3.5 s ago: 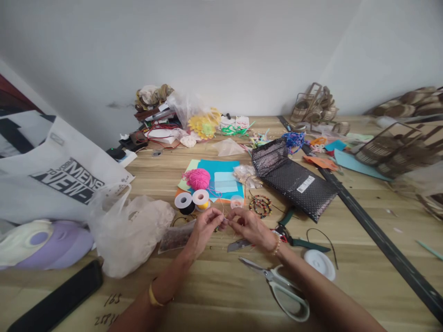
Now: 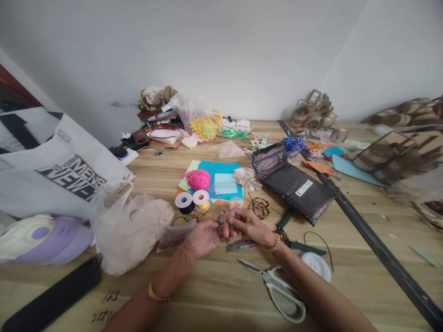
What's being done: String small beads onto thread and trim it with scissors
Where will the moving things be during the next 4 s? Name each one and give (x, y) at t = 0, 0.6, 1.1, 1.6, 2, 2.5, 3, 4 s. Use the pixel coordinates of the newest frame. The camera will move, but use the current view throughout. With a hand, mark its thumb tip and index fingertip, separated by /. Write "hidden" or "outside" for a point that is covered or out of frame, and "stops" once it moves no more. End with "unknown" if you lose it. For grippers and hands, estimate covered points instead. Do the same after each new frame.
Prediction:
beaded bracelet on thread: (221, 224) (215, 225) (221, 222) (221, 235) (222, 231) (220, 233) (219, 235) (221, 219)
left hand: (221, 224)/(230, 219) (217, 209)/(226, 219) (217, 210)/(219, 220) (228, 222)/(226, 223) (227, 221)/(226, 224) (226, 221)/(224, 225) (227, 222)/(224, 224) (221, 215)/(217, 218)

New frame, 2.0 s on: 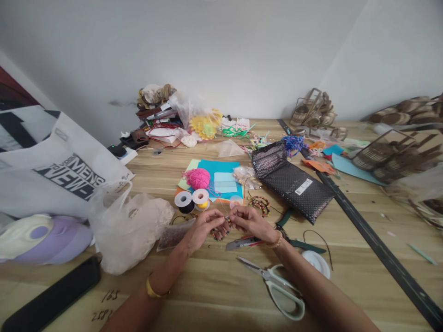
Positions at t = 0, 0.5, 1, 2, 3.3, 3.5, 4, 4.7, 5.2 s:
beaded bracelet on thread: (221, 230) (220, 232) (219, 233) (221, 218) (223, 221) (223, 221) (221, 223) (224, 229) (224, 227)
left hand: (226, 220)/(225, 222) (226, 220)/(224, 223) (226, 221)/(224, 223) (221, 214)/(217, 216) (223, 216)/(219, 216) (224, 217)/(218, 217) (224, 217)/(219, 217) (229, 221)/(227, 213) (230, 227)/(229, 223)
right hand: (229, 217)/(232, 224) (229, 217)/(231, 224) (229, 218)/(232, 225) (226, 221)/(228, 224) (226, 223)/(227, 221) (225, 222)/(226, 220) (224, 223)/(223, 222) (227, 217)/(229, 225) (227, 221)/(232, 229)

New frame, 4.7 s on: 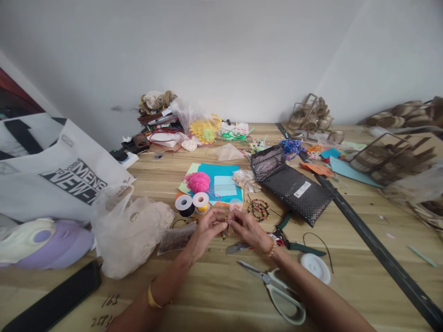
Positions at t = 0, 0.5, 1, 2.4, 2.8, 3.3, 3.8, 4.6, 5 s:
left hand: (229, 224)/(227, 216) (230, 230)/(229, 226) (233, 231)/(229, 231) (228, 221)/(223, 222) (230, 224)/(225, 227) (229, 229)/(228, 231) stops
right hand: (227, 220)/(230, 228) (227, 224)/(232, 232) (228, 224)/(236, 231) (230, 217)/(232, 221) (230, 222)/(227, 226) (229, 222)/(231, 228) (228, 221)/(233, 230) (232, 225)/(226, 229) (234, 226)/(227, 229)

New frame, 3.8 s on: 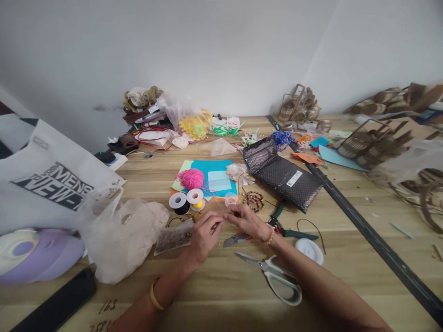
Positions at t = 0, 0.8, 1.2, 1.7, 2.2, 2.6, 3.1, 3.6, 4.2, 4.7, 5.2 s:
right hand: (224, 215)/(229, 224) (227, 219)/(222, 223) (229, 220)/(223, 224) (228, 218)/(225, 219) (227, 221)/(226, 224) (228, 221)/(227, 223) (228, 220)/(226, 223) (228, 220)/(227, 223) (227, 220)/(226, 222) (225, 220)/(228, 224) (227, 224)/(227, 228)

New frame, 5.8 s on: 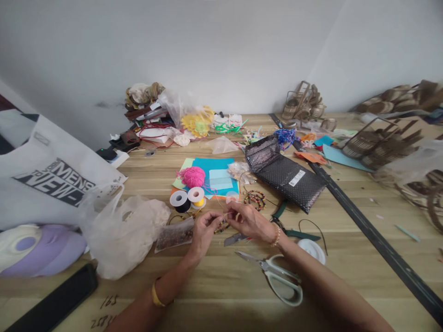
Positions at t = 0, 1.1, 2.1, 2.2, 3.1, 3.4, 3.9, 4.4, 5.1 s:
left hand: (224, 218)/(223, 219) (225, 217)/(222, 219) (228, 221)/(226, 223) (229, 221)/(228, 223) (220, 224)/(227, 222) (221, 229)/(228, 225) (223, 227)/(228, 227) (225, 220)/(224, 224) (225, 219)/(225, 222)
right hand: (228, 219)/(227, 217) (226, 218)/(227, 220) (226, 220)/(226, 222) (225, 219)/(225, 221) (229, 220)/(231, 224) (230, 226)/(232, 227) (231, 227)/(233, 229) (229, 219)/(230, 219) (226, 217)/(226, 219)

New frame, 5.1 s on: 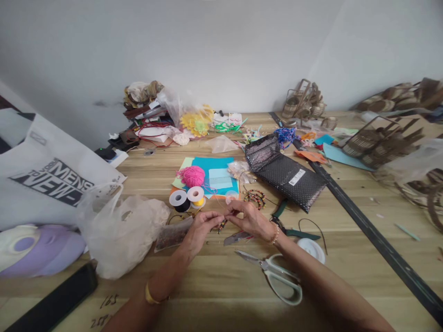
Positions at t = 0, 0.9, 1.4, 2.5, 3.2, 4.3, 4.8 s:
right hand: (226, 217)/(226, 219) (225, 218)/(226, 219) (227, 215)/(227, 219) (228, 216)/(226, 220) (226, 217)/(226, 222) (229, 205)/(233, 215) (230, 198)/(235, 211)

